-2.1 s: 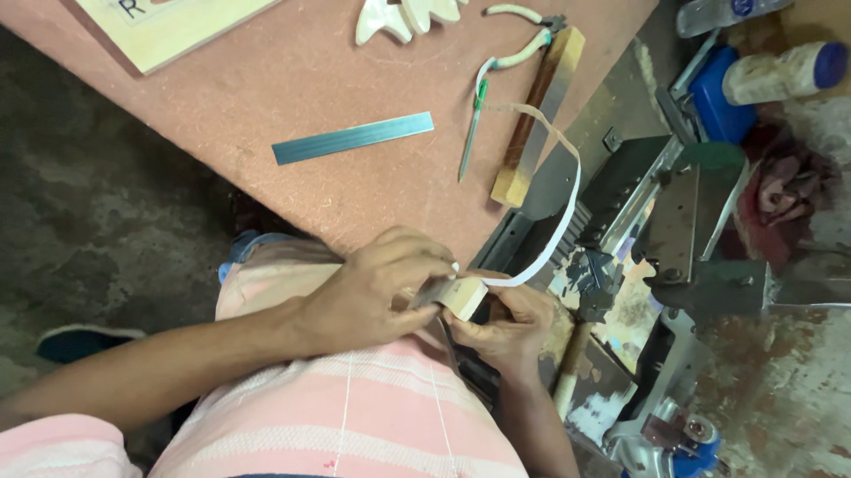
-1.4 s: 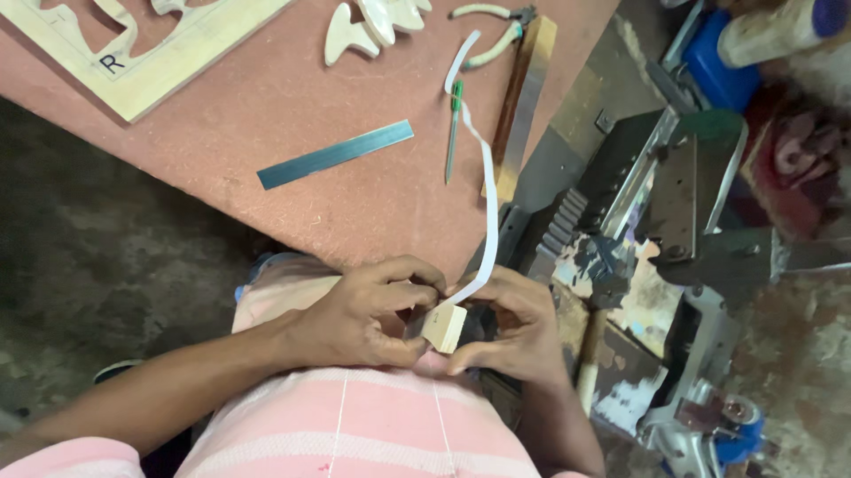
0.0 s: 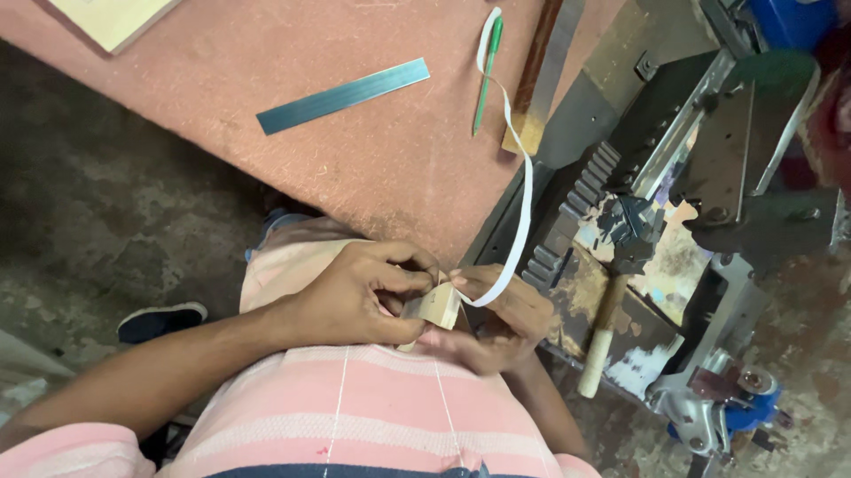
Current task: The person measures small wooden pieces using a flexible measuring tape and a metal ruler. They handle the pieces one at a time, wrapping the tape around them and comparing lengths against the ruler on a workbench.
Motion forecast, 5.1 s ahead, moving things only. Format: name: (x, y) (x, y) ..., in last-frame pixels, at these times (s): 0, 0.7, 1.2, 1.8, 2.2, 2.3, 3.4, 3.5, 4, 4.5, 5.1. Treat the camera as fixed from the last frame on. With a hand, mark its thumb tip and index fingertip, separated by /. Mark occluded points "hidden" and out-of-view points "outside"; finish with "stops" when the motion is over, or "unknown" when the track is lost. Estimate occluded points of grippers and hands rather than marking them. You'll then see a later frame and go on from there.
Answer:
white flexible measuring tape: (528, 166) (617, 207) (574, 221) (570, 229) (568, 326) (618, 337) (584, 404) (583, 402) (594, 388) (583, 370) (586, 445)
small curved wooden piece: (435, 308) (422, 284) (427, 283) (426, 281) (432, 283) (433, 281) (442, 286) (443, 285) (442, 284) (440, 284) (439, 274)
left hand: (420, 322)/(440, 294) (420, 306)/(434, 289) (420, 308)/(426, 290) (423, 304)/(429, 285) (431, 312)/(430, 284) (431, 311)/(430, 286) (437, 309)/(443, 287) (437, 310)/(444, 287) (437, 309)/(436, 287) (432, 310)/(433, 292) (434, 301)/(435, 284)
right hand: (440, 330)/(459, 279) (438, 284)/(450, 278) (444, 286)/(453, 282) (450, 287)/(456, 278) (444, 289)/(460, 286) (440, 291)/(461, 291) (444, 300)/(469, 291) (445, 300)/(470, 290) (446, 299)/(465, 292) (445, 299)/(462, 294) (446, 288)/(461, 281)

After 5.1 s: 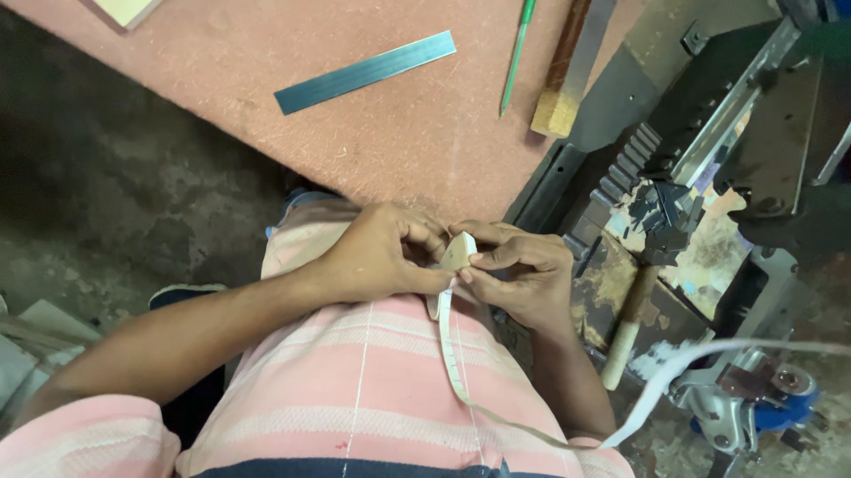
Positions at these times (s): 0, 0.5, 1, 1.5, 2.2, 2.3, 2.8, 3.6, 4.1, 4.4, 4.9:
white flexible measuring tape: (605, 443) (599, 417) (570, 346) (584, 350) (591, 339) (592, 347) (600, 346) (487, 339) (471, 337) (467, 331) (464, 326)
small curved wooden piece: (455, 258) (451, 258) (451, 263) (450, 265) (446, 268) (447, 268) (447, 263) (451, 198) (454, 178) (458, 173) (468, 166)
left hand: (449, 286)/(450, 268) (448, 282)/(445, 269) (444, 287)/(442, 274) (447, 289)/(446, 270) (442, 289)/(434, 272) (441, 290)/(430, 274) (441, 282)/(442, 270) (441, 215)/(434, 190) (440, 187)/(441, 161) (446, 187)/(448, 132) (457, 171)/(459, 130)
right hand: (461, 272)/(478, 265) (452, 291)/(474, 263) (450, 291)/(474, 271) (458, 288)/(474, 273) (458, 280)/(471, 273) (460, 280)/(469, 271) (462, 273)/(470, 261) (452, 231)/(453, 221) (449, 205)/(444, 199) (452, 199)/(447, 189) (464, 189)/(463, 204)

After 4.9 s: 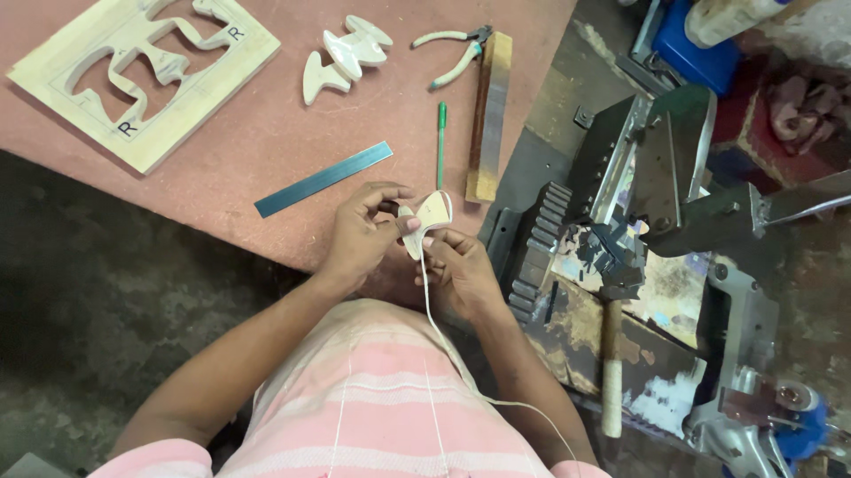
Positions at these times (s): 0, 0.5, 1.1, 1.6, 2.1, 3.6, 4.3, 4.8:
white flexible measuring tape: (449, 352) (477, 347) (493, 307) (540, 267) (529, 126) (112, 70) (155, 128) (124, 145)
small curved wooden piece: (425, 220) (440, 222) (453, 215) (431, 214) (409, 213) stops
short blue steel ruler strip: (323, 179) (323, 179) (323, 179) (323, 179) (323, 179) (428, 116) (278, 144) (287, 148)
left hand: (416, 224)/(412, 195) (429, 214)/(427, 188) (441, 211)/(447, 199) (528, 218)/(532, 199) (498, 122)/(507, 111) (146, 88)/(149, 84) (140, 142)/(142, 138) (131, 159)/(130, 153)
right hand: (427, 239)/(429, 251) (445, 244)/(441, 249) (476, 246)/(475, 241) (538, 207)/(541, 188) (552, 120)/(533, 81) (433, 135)/(430, 137) (287, 132)/(279, 139) (301, 142)/(289, 154)

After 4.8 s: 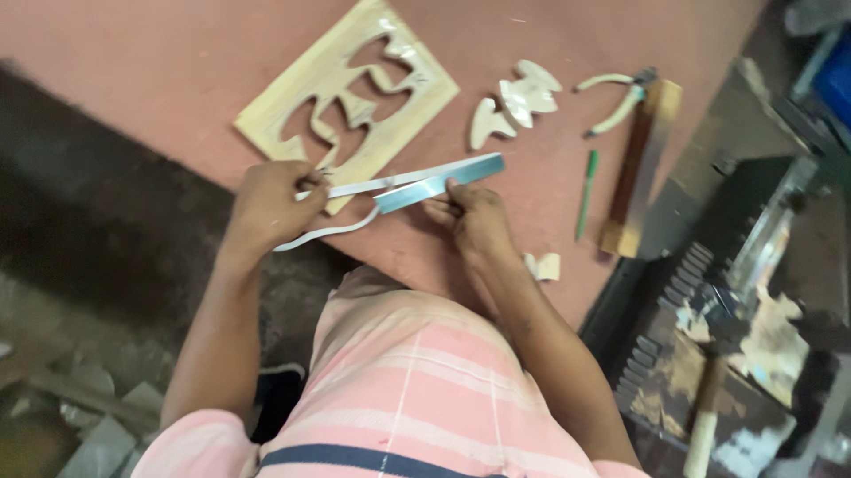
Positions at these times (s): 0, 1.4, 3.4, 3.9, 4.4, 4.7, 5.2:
white flexible measuring tape: (339, 190) (550, 203) (517, 181) stops
short blue steel ruler strip: (439, 183) (522, 119) stops
left hand: (325, 191)/(320, 181) (557, 204)/(562, 199) (634, 314)/(658, 313) (693, 398)/(709, 393) (663, 403)/(684, 398) (638, 394)/(656, 388) (639, 395)/(656, 387)
right hand: (456, 182)/(443, 191) (626, 308)/(622, 302) outside outside outside outside outside

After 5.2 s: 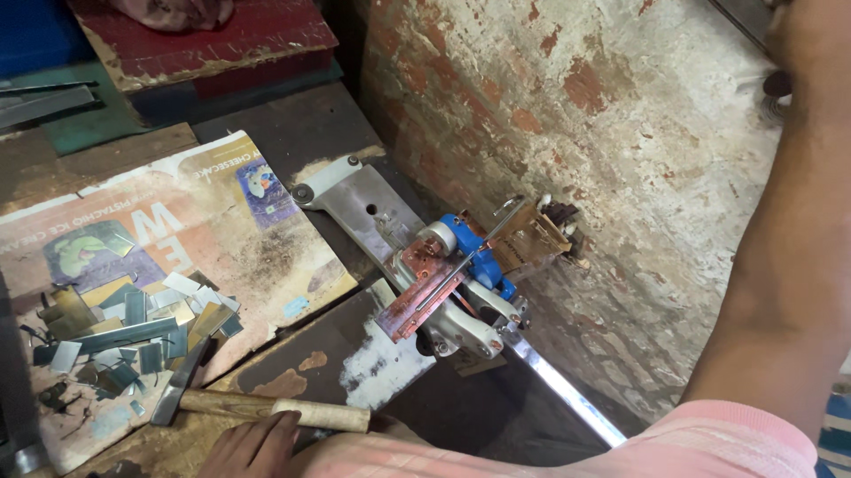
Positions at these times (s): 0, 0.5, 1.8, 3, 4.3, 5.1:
metal shear lever handle: outside outside outside outside (273, 244) outside
left hand: (294, 437)/(291, 413) (295, 439)/(292, 417) (279, 440)/(256, 395) outside outside outside
right hand: (790, 13)/(782, 4) (786, 21)/(775, 9) (793, 214)/(765, 204) outside (358, 142)/(378, 133) outside

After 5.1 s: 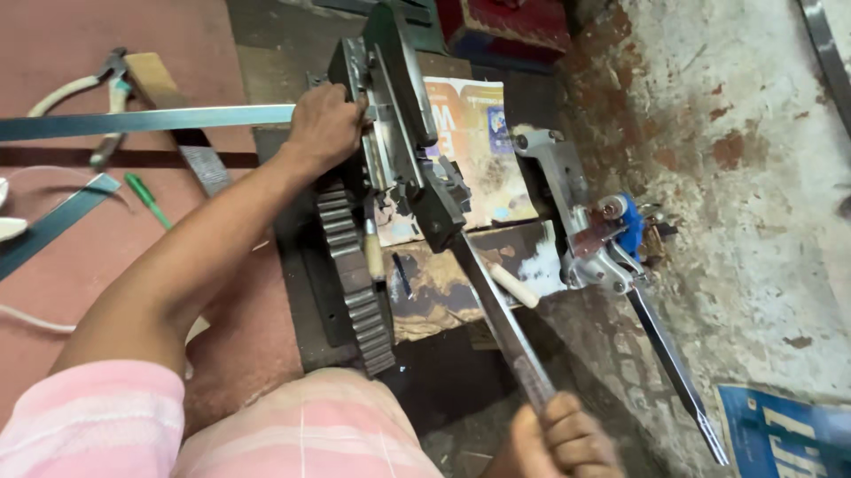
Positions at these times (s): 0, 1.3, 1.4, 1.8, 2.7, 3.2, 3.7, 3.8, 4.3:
white flexible measuring tape: (47, 324) (47, 324) (47, 324) (99, 345) (183, 359) (272, 346) (82, 413) (58, 415) (10, 427)
long blue steel strip: (146, 121) (120, 143) (217, 184) (556, 329) (389, 288) (420, 283) (404, 291) stops
metal shear lever handle: (512, 339) (518, 71) stops
left hand: (367, 121)/(362, 109) (271, 391)/(268, 370) (219, 346)/(211, 327) (219, 278)/(213, 267) (342, 328)/(347, 313) (254, 357)/(241, 342) outside outside outside
right hand: (571, 453)/(589, 465) (347, 289)/(351, 256) (436, 311)/(441, 276) (584, 330)/(592, 303) (375, 312)/(370, 270) (378, 281)/(384, 268) (363, 288)/(376, 276) (360, 288)/(373, 279) (355, 285)/(370, 279)

